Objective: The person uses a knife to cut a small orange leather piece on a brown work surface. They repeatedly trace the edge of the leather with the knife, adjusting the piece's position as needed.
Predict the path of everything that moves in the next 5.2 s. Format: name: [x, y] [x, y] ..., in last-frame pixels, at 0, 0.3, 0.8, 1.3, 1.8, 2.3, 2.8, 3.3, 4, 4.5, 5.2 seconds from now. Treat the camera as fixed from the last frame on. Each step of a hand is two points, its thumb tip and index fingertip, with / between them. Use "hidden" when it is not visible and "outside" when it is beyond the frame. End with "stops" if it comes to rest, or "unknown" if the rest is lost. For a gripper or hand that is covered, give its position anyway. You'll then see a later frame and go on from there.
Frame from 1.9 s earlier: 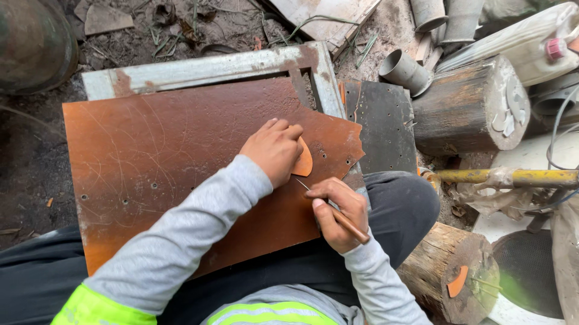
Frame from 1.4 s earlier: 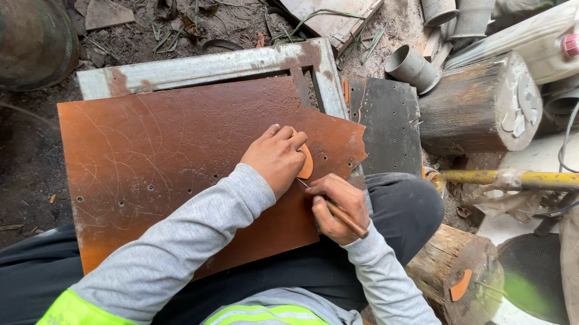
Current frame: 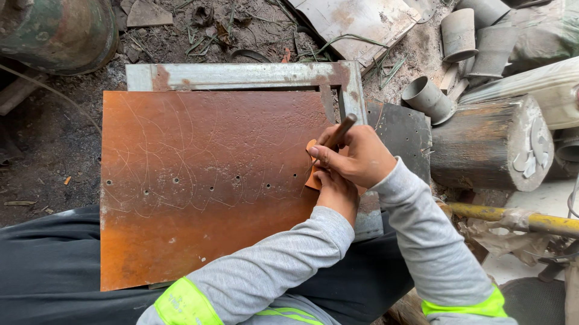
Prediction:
small curved orange leather piece: [314, 167] [314, 175] [316, 175] [313, 164] [313, 160] [313, 158] [314, 156] [318, 159] [335, 166] [347, 151] [350, 154]
thin knife with brown handle: [335, 139] [324, 140] [312, 133] [328, 129] [333, 111] [345, 104] [359, 111] [401, 122] [405, 176] [375, 163] [372, 179]
left hand: [345, 197]/[336, 177] [344, 201]/[342, 185] [349, 198]/[344, 183] [341, 191]/[332, 172] [342, 184]/[332, 159] [339, 185]/[331, 167] [341, 186]/[333, 172] [325, 191]/[320, 179] [329, 196]/[324, 187] [340, 120]/[346, 114] [313, 140]/[331, 135]
right hand: [315, 151]/[317, 153] [305, 154]/[312, 157] [298, 150]/[311, 149] [306, 140]/[310, 136] [313, 121]/[319, 128] [326, 109]/[327, 117] [343, 109]/[343, 122] [398, 115]/[388, 123] [381, 174]/[383, 160] [356, 166]/[364, 153] [352, 185]/[357, 165]

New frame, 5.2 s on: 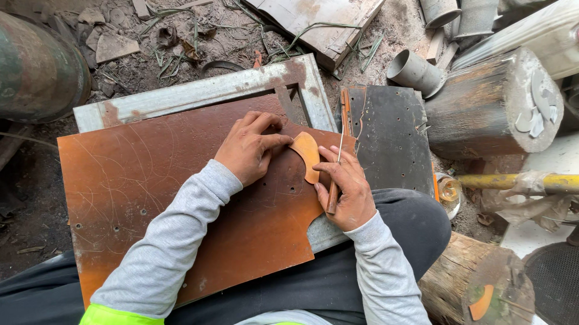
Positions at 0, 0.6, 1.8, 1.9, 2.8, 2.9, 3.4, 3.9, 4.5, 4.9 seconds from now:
right hand: [318, 187]/[316, 166] [315, 188]/[315, 175] stops

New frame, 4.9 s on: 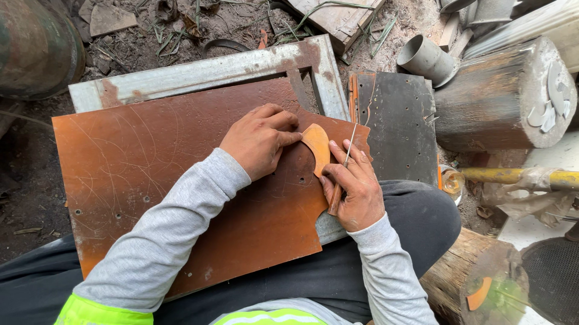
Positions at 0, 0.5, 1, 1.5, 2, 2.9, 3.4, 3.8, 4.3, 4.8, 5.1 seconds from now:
small curved orange leather piece: [318, 147] [321, 148] [321, 150] [318, 148] [319, 146] [318, 148] [319, 150] [320, 165] [315, 155] [311, 145] [308, 139]
thin knife with brown handle: [341, 176] [342, 177] [403, 146] [367, 125] [362, 117] [361, 198] [351, 219] [349, 219] [340, 224] [364, 217] [424, 164]
left hand: [281, 143]/[299, 134] [292, 157]/[311, 140] [321, 175]/[311, 159] [313, 171]/[308, 151] [313, 171]/[309, 150] [319, 175]/[311, 151] [317, 175]/[310, 152] [311, 152]/[310, 149] [314, 165]/[313, 157] [314, 170]/[313, 164] [335, 174]/[325, 161]
right hand: [322, 178]/[326, 169] [322, 180]/[326, 170] [403, 133]/[379, 125] [350, 117]/[341, 119] [344, 111]/[336, 118] [349, 182]/[340, 181] [342, 204]/[333, 202] [337, 208]/[331, 200] [328, 201]/[324, 196] [351, 198]/[341, 197] [403, 159]/[388, 150]

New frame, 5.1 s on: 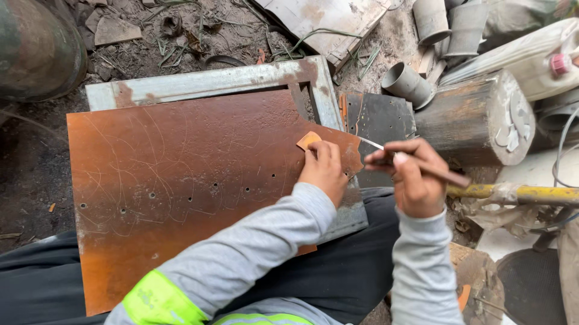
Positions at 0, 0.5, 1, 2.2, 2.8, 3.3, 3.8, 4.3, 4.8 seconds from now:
small curved orange leather piece: [309, 143] [310, 152] [316, 161] [319, 153] [318, 152] [320, 151] [315, 141] stops
thin knife with brown handle: [416, 163] [317, 117] [309, 124] [343, 173] [344, 172] [343, 172] [397, 155] [350, 107] [338, 93]
left hand: [334, 176]/[325, 164] [317, 183]/[334, 158] [320, 181]/[344, 157] [297, 168]/[303, 160] [296, 167]/[306, 157] [307, 168]/[310, 153] [314, 171]/[310, 157] [331, 175]/[322, 153] [331, 174]/[323, 154]
right hand: [398, 159]/[384, 150] [297, 129]/[305, 134] [295, 141]/[310, 139] [326, 180]/[328, 167] [323, 181]/[329, 169] [325, 179]/[330, 167] [401, 146]/[385, 135] [332, 107]/[331, 114] [320, 97]/[321, 110]

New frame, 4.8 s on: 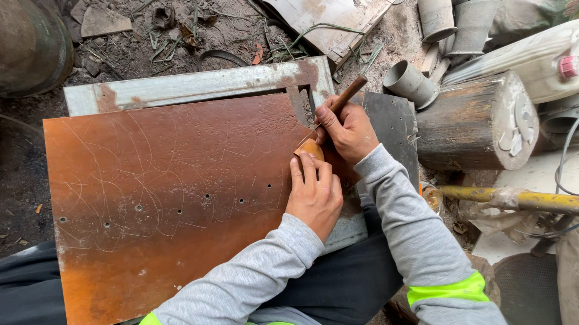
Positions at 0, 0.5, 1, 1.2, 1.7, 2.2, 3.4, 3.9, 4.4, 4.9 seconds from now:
small curved orange leather piece: [310, 152] [309, 152] [310, 153] [313, 162] [314, 144] [309, 148] [318, 175] [310, 158] [327, 176] [323, 203]
thin knife with brown handle: [338, 105] [329, 107] [358, 105] [395, 119] [403, 178] [407, 176] [302, 138] [336, 143] [352, 194] [333, 218]
left hand: [328, 189]/[320, 168] [327, 186]/[319, 171] [329, 186]/[320, 173] [303, 175]/[300, 175] [310, 179]/[310, 174] [327, 190]/[318, 180] [346, 201]/[345, 190] [345, 188]/[341, 173] [315, 209]/[314, 198] [182, 217]/[177, 209]
right hand: [319, 109]/[319, 121] [310, 116]/[314, 123] [337, 105]/[337, 117] [383, 112]/[374, 115] [387, 167]/[382, 164] [393, 168]/[391, 160] [290, 152]/[303, 140] [313, 149]/[317, 144] [345, 192]/[332, 180] [332, 224]/[321, 206]

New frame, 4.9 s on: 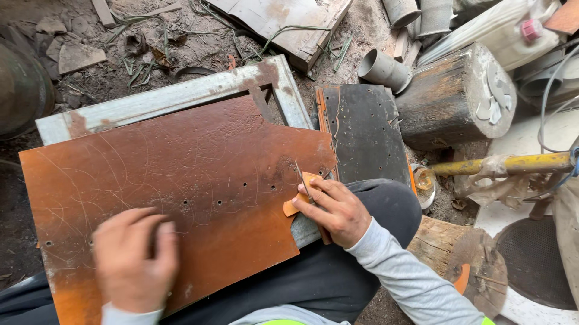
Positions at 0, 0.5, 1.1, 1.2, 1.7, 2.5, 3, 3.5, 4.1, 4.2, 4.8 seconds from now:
small curved orange leather piece: [301, 193] [301, 195] [302, 145] [304, 144] [307, 151] stops
thin knife with brown handle: [313, 207] [317, 200] [323, 144] [325, 150] [331, 161] stops
left hand: [165, 225]/[158, 218] [159, 218]/[153, 208] [264, 146]/[271, 133] [271, 142]/[282, 128] [275, 142]/[289, 131] stops
right hand: [314, 213]/[299, 196] [318, 208]/[303, 193] [310, 151]/[309, 134] [311, 162]/[308, 141] [311, 174]/[314, 152] stops

